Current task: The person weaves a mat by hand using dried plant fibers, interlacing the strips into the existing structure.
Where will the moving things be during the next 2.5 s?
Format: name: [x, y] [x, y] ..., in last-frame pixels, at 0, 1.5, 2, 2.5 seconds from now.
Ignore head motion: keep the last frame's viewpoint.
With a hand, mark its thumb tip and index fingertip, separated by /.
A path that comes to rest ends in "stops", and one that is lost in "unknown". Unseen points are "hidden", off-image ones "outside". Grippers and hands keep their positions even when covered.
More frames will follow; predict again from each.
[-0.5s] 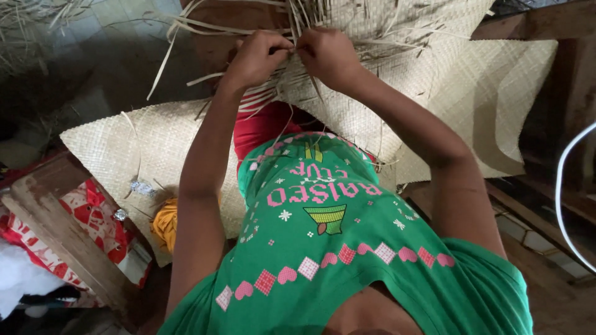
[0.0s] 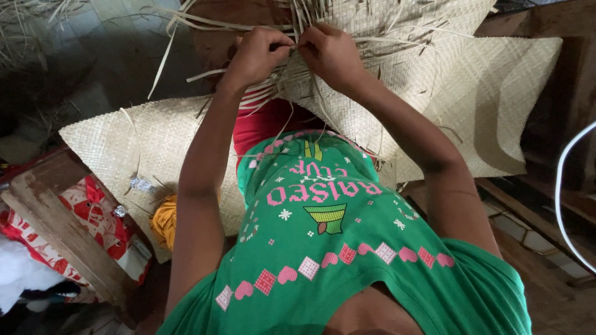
left hand: [291, 47]/[295, 48] [292, 47]/[291, 56] [288, 47]/[291, 46] [287, 49]/[285, 54]

